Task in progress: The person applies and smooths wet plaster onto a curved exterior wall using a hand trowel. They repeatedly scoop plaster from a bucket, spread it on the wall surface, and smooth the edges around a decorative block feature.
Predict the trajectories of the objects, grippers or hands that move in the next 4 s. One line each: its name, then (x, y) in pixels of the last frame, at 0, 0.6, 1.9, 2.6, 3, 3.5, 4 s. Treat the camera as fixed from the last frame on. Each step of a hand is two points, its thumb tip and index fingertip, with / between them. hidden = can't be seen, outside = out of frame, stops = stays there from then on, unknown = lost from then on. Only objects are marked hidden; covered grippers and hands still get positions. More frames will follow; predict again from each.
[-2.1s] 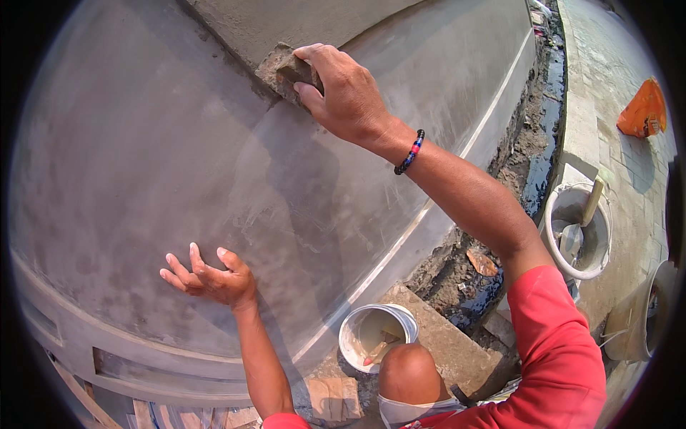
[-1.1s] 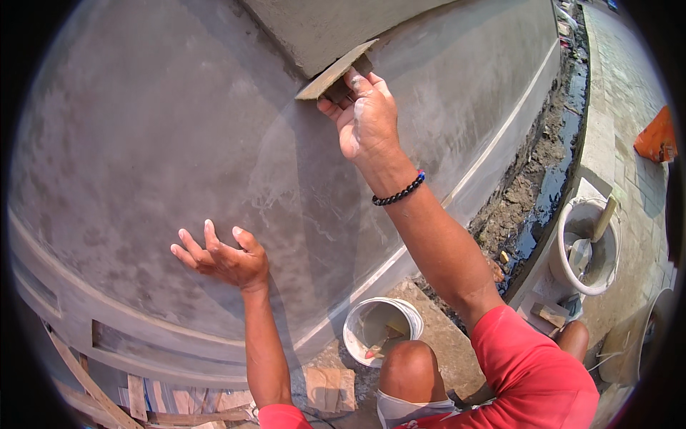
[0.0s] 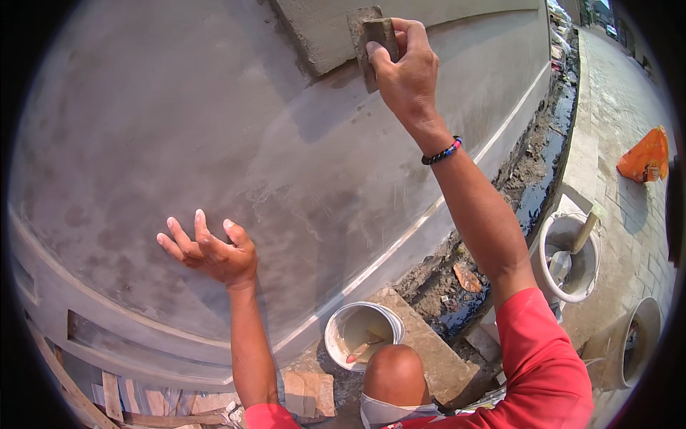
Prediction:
small rectangular hand trowel: (372, 45) (338, 58) (346, 330) (350, 324) (405, 261) (431, 250) (307, 154)
left hand: (222, 222)/(198, 209) (214, 227)/(191, 216) (222, 213)/(194, 200) (231, 219)/(204, 206) (266, 252)/(251, 234) (409, 262)/(417, 236) (287, 151)/(294, 138)
right hand: (370, 48)/(382, 30) (355, 70)/(365, 45) (360, 336)/(357, 332) (360, 328)/(358, 323) (414, 250)/(400, 242) (447, 245)/(427, 242) (435, 273)/(419, 271)

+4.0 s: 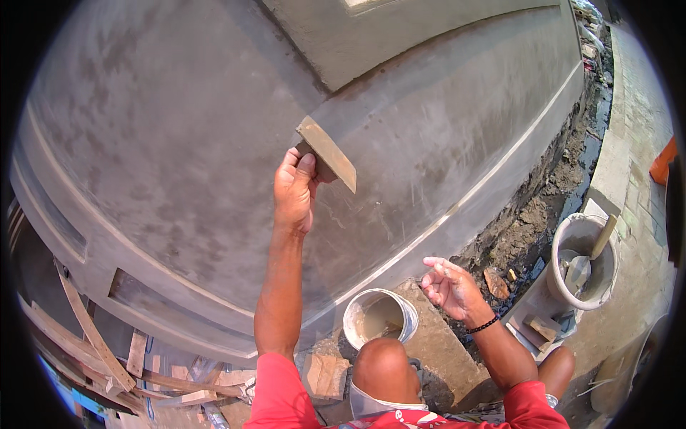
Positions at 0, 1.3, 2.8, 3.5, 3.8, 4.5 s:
small rectangular hand trowel: (324, 154) (243, 14) (254, 24) outside (320, 51) (402, 116)
left hand: (308, 152)/(315, 142) (229, 10)/(231, 15) (246, 18)/(250, 23) outside (304, 45)/(294, 48) (418, 121)/(407, 131)
right hand: (440, 263)/(427, 261) (434, 282)/(429, 277) (452, 263)/(448, 257) (455, 262)/(451, 256) (452, 261)/(453, 247) (415, 132)/(413, 109)

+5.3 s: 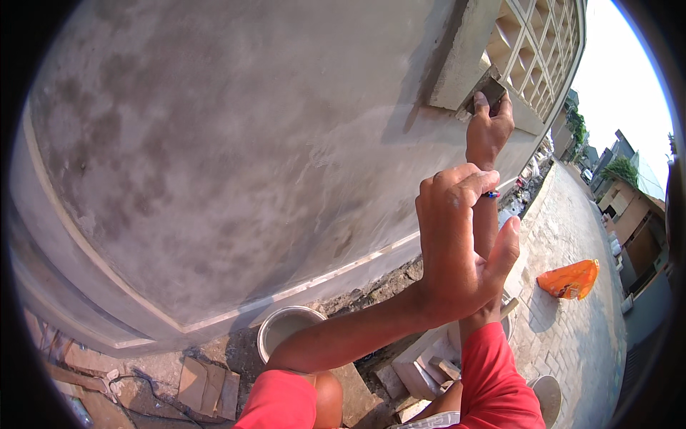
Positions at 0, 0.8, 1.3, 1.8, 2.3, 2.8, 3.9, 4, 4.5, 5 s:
small rectangular hand trowel: (486, 93) (507, 58) (491, 30) (512, 32) (453, 106) outside (498, 82) (488, 50) (486, 13) (491, 19)
left hand: (502, 220)/(487, 174) (505, 234)/(500, 186) (508, 238)/(508, 190) (511, 235)/(511, 192) (557, 277)/(563, 235) (543, 269)/(548, 228) (542, 285)/(550, 243) (542, 285)/(550, 243) (547, 298)/(561, 260) (545, 297)/(560, 258)
right hand: (476, 94)/(492, 82) (500, 55)/(522, 44) (483, 27)/(508, 15) (524, 44)/(525, 15) (465, 100)/(444, 91) outside (492, 79)/(509, 78) (484, 52)/(504, 48) (481, 12)/(504, 9) (484, 15)/(508, 12)

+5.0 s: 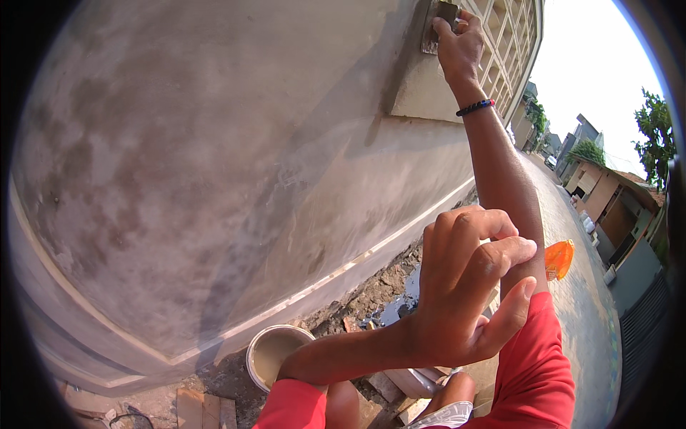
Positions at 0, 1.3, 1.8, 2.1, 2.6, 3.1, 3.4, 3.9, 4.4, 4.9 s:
small rectangular hand trowel: (439, 24) (408, 88) (428, 142) (398, 129) (399, 119) (380, 121) (382, 120) (384, 117) (415, 149) (395, 125)
left hand: (516, 281)/(524, 244) (279, 35)/(278, 8) unknown
right hand: (432, 21)/(457, 15) (408, 95)/(425, 87) (443, 152)/(431, 139) (413, 141)/(405, 130) (412, 130)/(410, 123) (402, 131)/(398, 128) (431, 128)/(431, 126) (401, 126)/(398, 124) (418, 152)/(425, 139) (406, 134)/(406, 123)

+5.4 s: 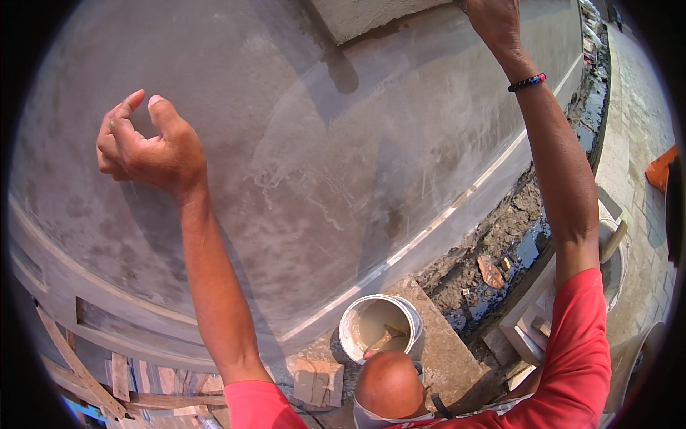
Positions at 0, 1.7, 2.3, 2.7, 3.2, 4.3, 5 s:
small rectangular hand trowel: hidden (494, 28) (338, 26) (390, 20) (446, 49) (386, 3) outside
right hand: outside (510, 26)/(505, 19) (354, 41)/(367, 12) (406, 24)/(418, 5) (460, 46)/(457, 40) (393, 5)/outside (408, 8)/outside

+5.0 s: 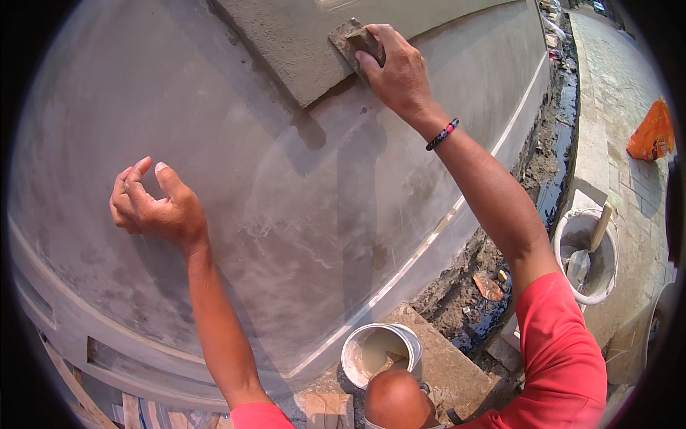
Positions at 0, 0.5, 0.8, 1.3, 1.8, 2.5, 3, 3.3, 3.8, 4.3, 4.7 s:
small rectangular hand trowel: (358, 46) (373, 101) (336, 90) (439, 60) (280, 82) (392, 82) (367, 36) (327, 88) (433, 28) (438, 31) (368, 28)
right hand: (363, 55)/(370, 34) (393, 97)/(387, 98) (351, 89)/(353, 86) (442, 47)/(444, 42) (304, 94)/(308, 65) (384, 84)/(396, 63) (368, 46)/(376, 24) (339, 85)/(342, 56) (429, 27)/(438, 15) (430, 26)/(439, 13) (370, 36)/(373, 12)

